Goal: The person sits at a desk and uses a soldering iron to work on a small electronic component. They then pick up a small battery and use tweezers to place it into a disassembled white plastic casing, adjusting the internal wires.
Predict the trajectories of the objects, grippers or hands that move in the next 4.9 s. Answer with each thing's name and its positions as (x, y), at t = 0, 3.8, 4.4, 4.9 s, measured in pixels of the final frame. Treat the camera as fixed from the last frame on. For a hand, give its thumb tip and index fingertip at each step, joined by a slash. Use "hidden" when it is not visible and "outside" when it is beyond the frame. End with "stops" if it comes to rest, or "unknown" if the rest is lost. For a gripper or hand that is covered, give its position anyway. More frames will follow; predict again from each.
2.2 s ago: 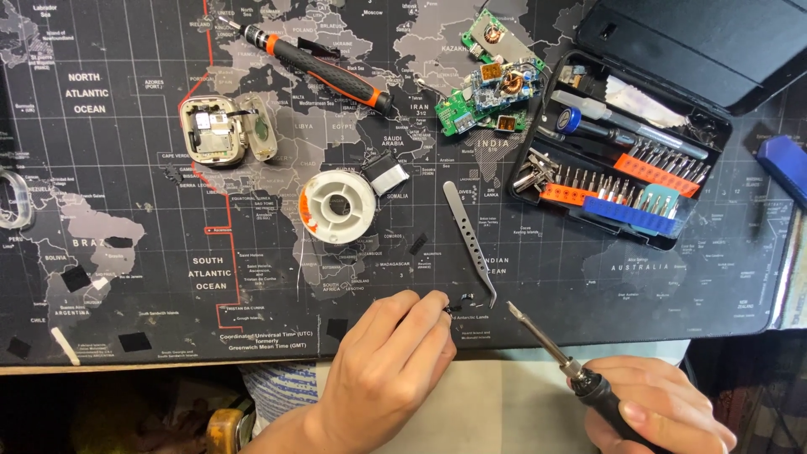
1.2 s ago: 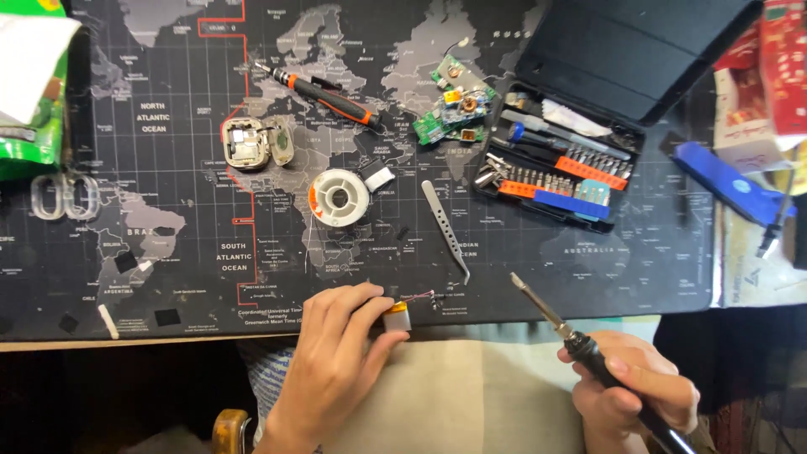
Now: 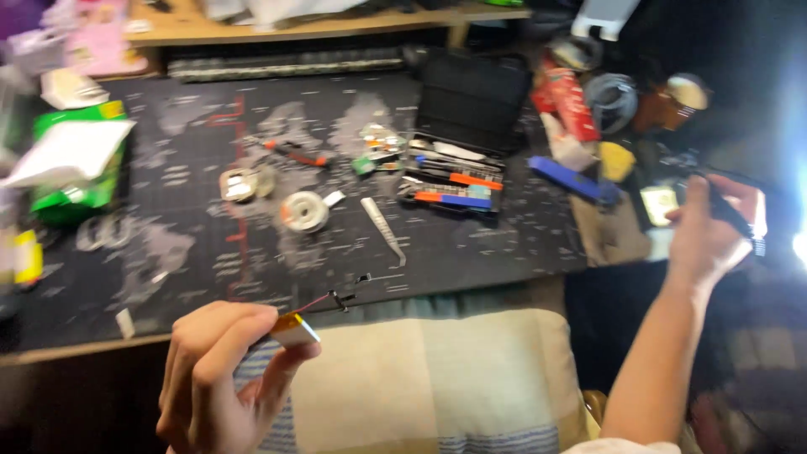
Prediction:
small silver battery with yellow tape and wires: (294, 330) hidden (215, 420) (240, 383)
open white watch casing: (246, 184) (250, 216) (317, 238) (292, 253)
left hand: (308, 336)/(266, 318) outside (220, 426)/(199, 407) unknown
right hand: (699, 180)/(712, 183) (252, 240)/(242, 209) (319, 258)/(299, 228) (292, 285)/(286, 240)

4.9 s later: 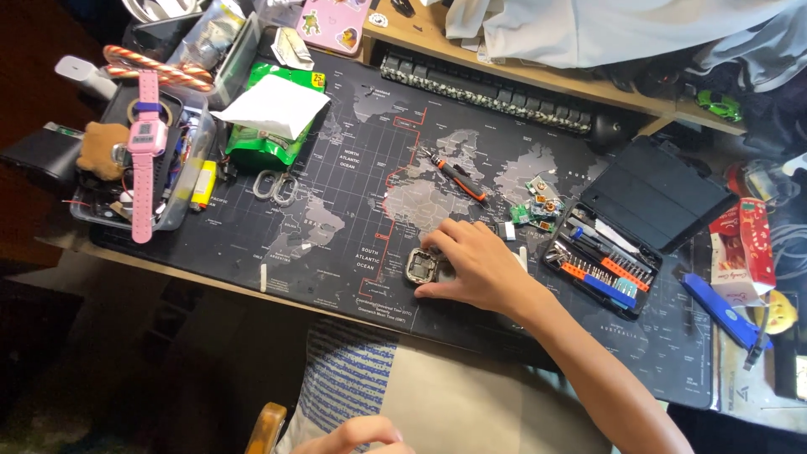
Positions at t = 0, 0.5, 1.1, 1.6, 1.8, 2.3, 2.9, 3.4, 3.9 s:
small silver battery with yellow tape and wires: (406, 394) (409, 366) (389, 283) (396, 276) (396, 275) (403, 280) (404, 280) (404, 267) (404, 278)
curved metal tweezers: hidden hidden (512, 247) (512, 247) (512, 247) (533, 218) (477, 162) (416, 101) (444, 153)
right hand: (417, 296)/(426, 251) (441, 303)/(433, 238) (483, 282)/(475, 220) (545, 290)/(547, 286) (525, 311)/(543, 312) (600, 282)/(605, 281) (515, 223)/(508, 224) (498, 214)/(496, 211) (466, 242)/(470, 239)

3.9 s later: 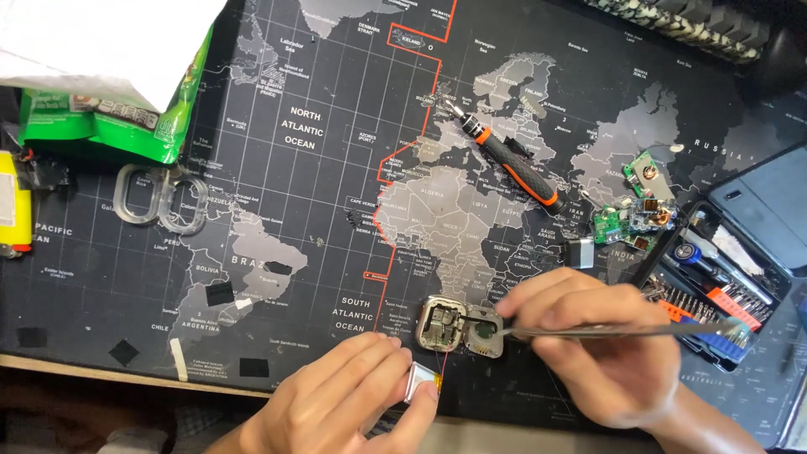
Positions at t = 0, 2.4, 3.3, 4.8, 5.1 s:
small silver battery with yellow tape and wires: (422, 382) hidden (388, 349) (407, 377) (418, 381)
curved metal tweezers: (612, 330) (547, 271) (636, 327) (625, 293) (594, 304)
right hand: (543, 341)/(549, 331) (510, 313)/(504, 314) (532, 327)/(531, 305) (532, 316)/(531, 296) (524, 320)/(516, 316)

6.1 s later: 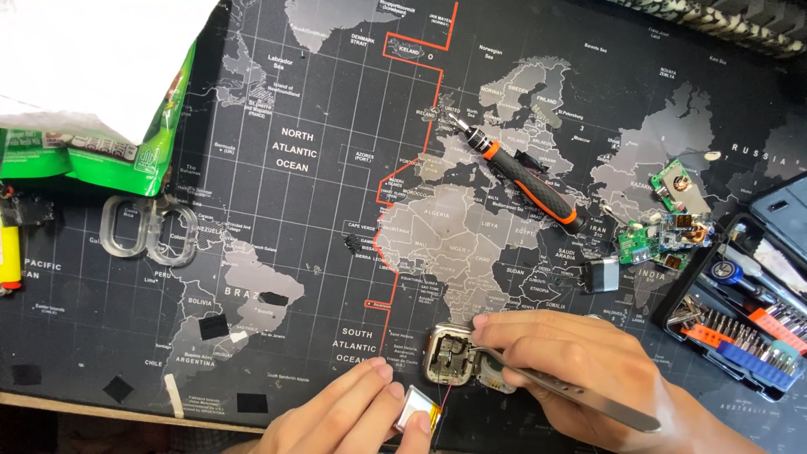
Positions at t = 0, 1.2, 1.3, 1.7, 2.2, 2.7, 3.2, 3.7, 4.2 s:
curved metal tweezers: (574, 392) (526, 431) (522, 434) (514, 434) (513, 436) (506, 439) (503, 438) (502, 438) (513, 432)
left hand: (415, 407)/(399, 393) (417, 396)/(431, 412) (416, 397)/(431, 413) (417, 397)/(433, 411) (418, 401)/(432, 409) (417, 402)/(429, 412) (418, 399)/(429, 408) stops
right hand: (515, 373)/(507, 365) (497, 394)/(491, 378) (494, 391)/(492, 377) (498, 395)/(487, 375) (496, 395)/(489, 381) (489, 393)/(484, 380) (489, 393)/(483, 380) (487, 395)/(478, 377) (486, 387)/(485, 375)

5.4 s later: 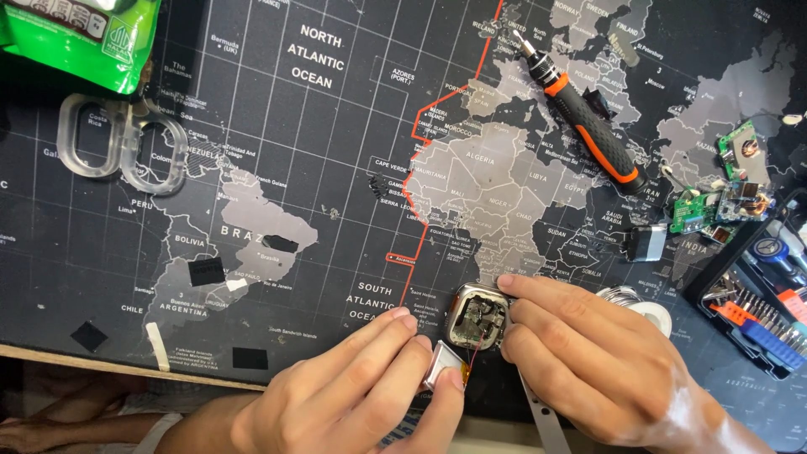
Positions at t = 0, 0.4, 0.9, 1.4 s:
open white watch casing: (480, 318) (482, 320) (481, 319) (497, 329)
curved metal tweezers: (542, 414) (547, 417) (534, 421) (602, 411)
right hand: (525, 361)/(511, 343) (531, 362)/(519, 344) (520, 353)/(509, 340) (568, 365)/(545, 339)

